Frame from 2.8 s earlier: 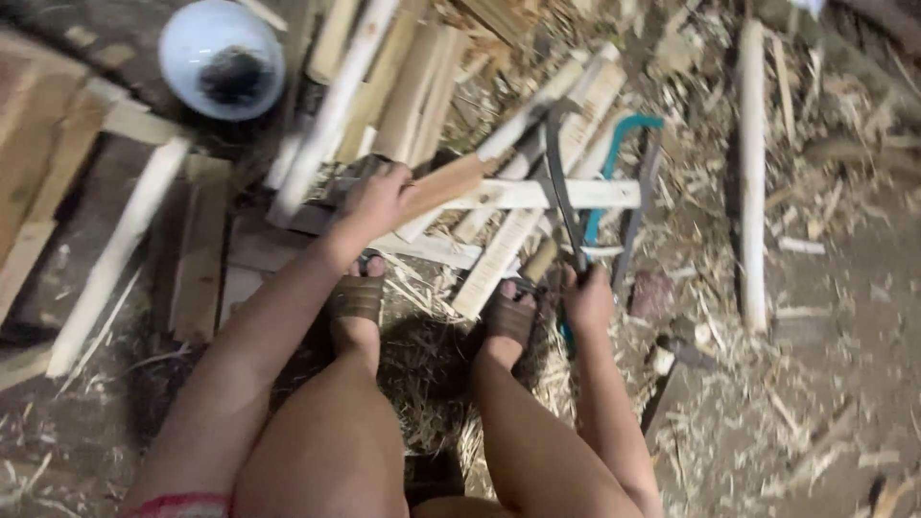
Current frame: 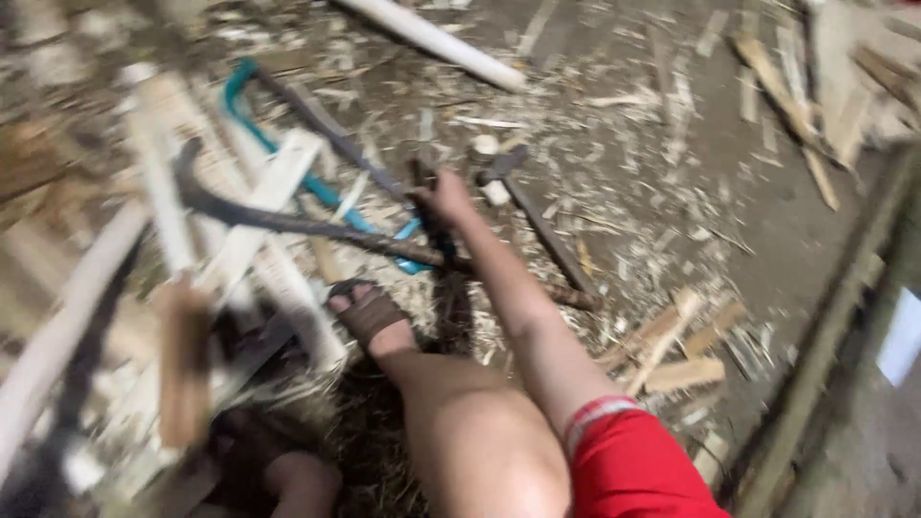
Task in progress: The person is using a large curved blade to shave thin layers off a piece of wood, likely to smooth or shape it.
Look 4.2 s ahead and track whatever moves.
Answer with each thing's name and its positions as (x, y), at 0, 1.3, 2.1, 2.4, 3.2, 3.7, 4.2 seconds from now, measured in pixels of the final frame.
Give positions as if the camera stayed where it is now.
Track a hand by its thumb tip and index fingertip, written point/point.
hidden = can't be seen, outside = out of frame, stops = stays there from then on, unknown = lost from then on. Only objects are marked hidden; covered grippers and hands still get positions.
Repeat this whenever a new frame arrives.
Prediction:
brown sandpaper piece: (424, 194) outside (6, 201) outside outside (8, 308) (102, 293)
long peeled wooden pole: (65, 328) (53, 189) (92, 169) (105, 189) (40, 231) (38, 249) (46, 265)
right hand: (419, 193)/(428, 179) outside (4, 177)/(5, 184) outside/(1, 217) (4, 263)/(20, 294) outside (95, 268)/(120, 275)

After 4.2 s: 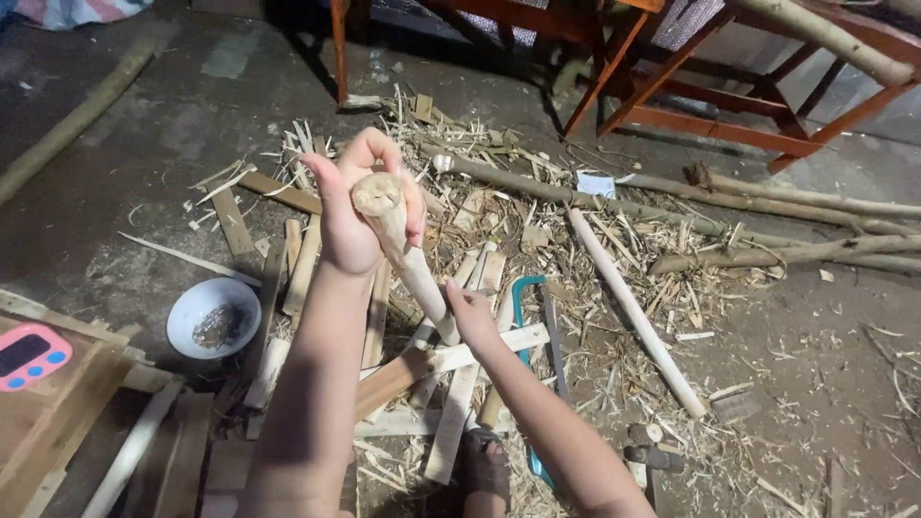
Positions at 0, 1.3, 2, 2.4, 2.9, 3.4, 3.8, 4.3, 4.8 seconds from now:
brown sandpaper piece: (449, 294) (457, 326) (444, 326) (420, 311) (418, 312) (425, 306) (419, 309) stops
long peeled wooden pole: (413, 270) (385, 282) (351, 291) (351, 291) (363, 293) (360, 290) (365, 292) (360, 297) (356, 295)
left hand: (294, 162)/(396, 174) (234, 190)/(314, 252) (189, 221)/(277, 283) (205, 229)/(294, 283) (218, 239)/(306, 293) (209, 237)/(289, 293) (232, 242)/(309, 298) (225, 258)/(303, 305) (224, 255)/(305, 299)
right hand: (448, 283)/(441, 296) (461, 316)/(455, 329) (446, 312)/(441, 332) (418, 317)/(410, 297) (418, 314)/(413, 305) (424, 304)/(416, 293) (420, 312)/(417, 305) stops

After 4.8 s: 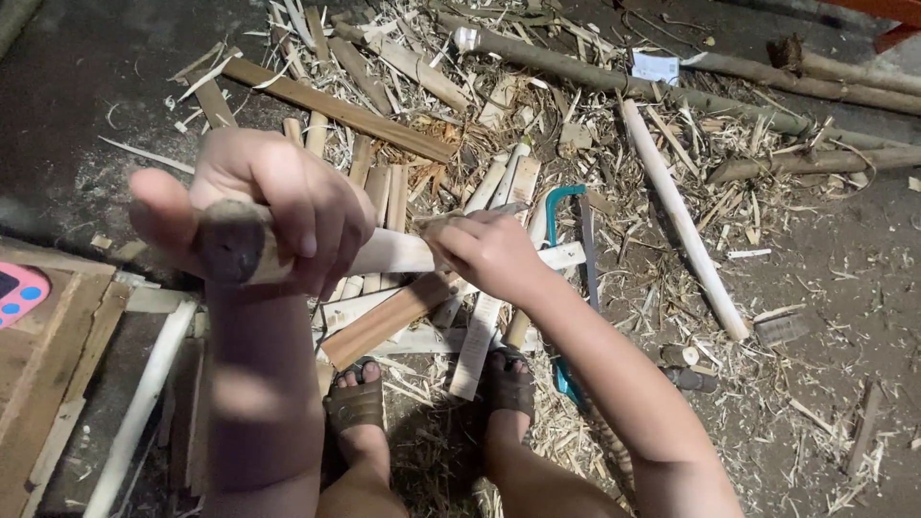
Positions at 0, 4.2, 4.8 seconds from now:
brown sandpaper piece: (433, 237) (438, 267) (493, 303)
long peeled wooden pole: (370, 252) (291, 305) (231, 340)
left hand: (140, 190)/(294, 254) (165, 408)/(179, 308) outside/(47, 395)
right hand: (434, 242)/(433, 233) (456, 255)/(438, 246) (518, 285)/(505, 282)

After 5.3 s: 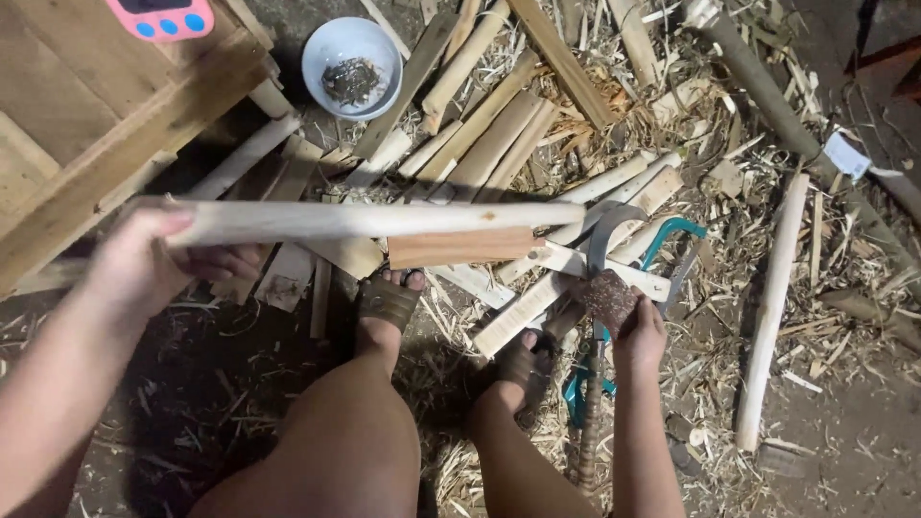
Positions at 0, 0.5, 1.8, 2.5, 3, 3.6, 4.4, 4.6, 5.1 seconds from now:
brown sandpaper piece: (607, 299) (601, 311) (606, 326) (597, 332) (593, 342) (611, 326) (618, 321) (620, 318) (606, 257)
long peeled wooden pole: (374, 220) (473, 115) (486, 118) stops
short yellowish wooden stick: (466, 56) (466, 56) (466, 56) (466, 56) (474, 68) (456, 66) (532, 222) (531, 222) (590, 258)
left hand: (183, 217)/(250, 224) (384, 204)/(392, 197) (315, 183)/(308, 182) (444, 130)/(458, 101) (447, 125)/(451, 117) (416, 79)/(405, 60) (493, 219)/(504, 181) (503, 227)/(516, 183) (591, 274)/(621, 242)
right hand: (648, 301)/(634, 289) (635, 296)/(626, 307) (642, 324)/(632, 322) (636, 333)/(623, 332) (629, 344)/(619, 337) (651, 327)/(637, 319) (652, 323)/(639, 332) (652, 316)/(639, 315) (638, 255)/(620, 237)

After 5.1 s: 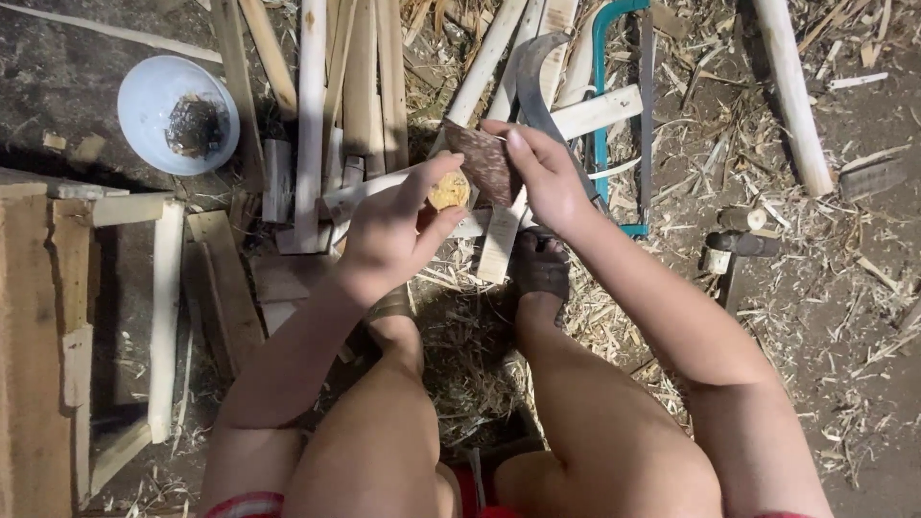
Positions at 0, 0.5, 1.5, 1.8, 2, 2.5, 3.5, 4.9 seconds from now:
brown sandpaper piece: (482, 161) (461, 173) (446, 155) (447, 154) (423, 147) (408, 153) (439, 152) (427, 161)
short yellowish wooden stick: (448, 189) (434, 177) (413, 175) (445, 168) (429, 174) (403, 188) (445, 194) (450, 206)
left hand: (459, 206)/(458, 155) (420, 182)/(432, 164) (341, 195)/(366, 173) (404, 167)/(392, 161) (401, 178)/(382, 143) (354, 184)/(359, 168) (375, 203)/(370, 203) (389, 205)/(384, 208)
right hand: (510, 137)/(484, 127) (479, 160)/(464, 158) (460, 159)/(442, 153) (459, 139)/(441, 134) (454, 147)/(429, 143) (429, 166)/(416, 161) (446, 184)/(435, 162) (445, 183)/(429, 171)

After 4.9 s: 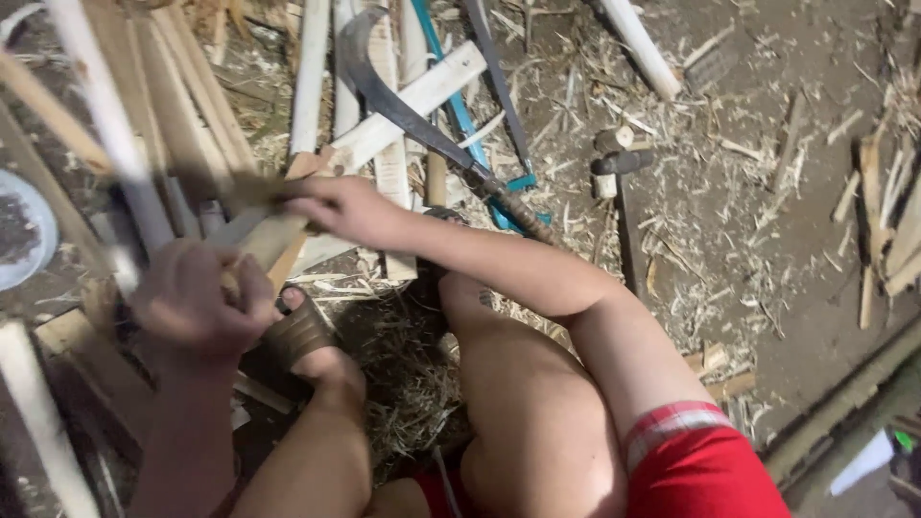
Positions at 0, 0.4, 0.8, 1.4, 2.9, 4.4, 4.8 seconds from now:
brown sandpaper piece: (266, 193) (235, 203) (304, 177) (269, 186) (234, 211) (296, 198) (288, 193)
short yellowish wooden stick: (266, 242) (254, 256) (268, 233) (250, 238) (211, 266) (238, 247) (233, 244)
left hand: (233, 254)/(225, 261) (260, 245)/(237, 252) (285, 242)/(253, 250) (258, 237)/(233, 247) (215, 241)/(206, 250) (264, 244)/(245, 230) (244, 241)/(229, 238)
right hand: (293, 209)/(278, 200) (284, 212)/(266, 203) (333, 195)/(317, 186) (301, 197)/(287, 191) (280, 217)/(259, 211) (303, 196)/(309, 216) (296, 196)/(308, 221)

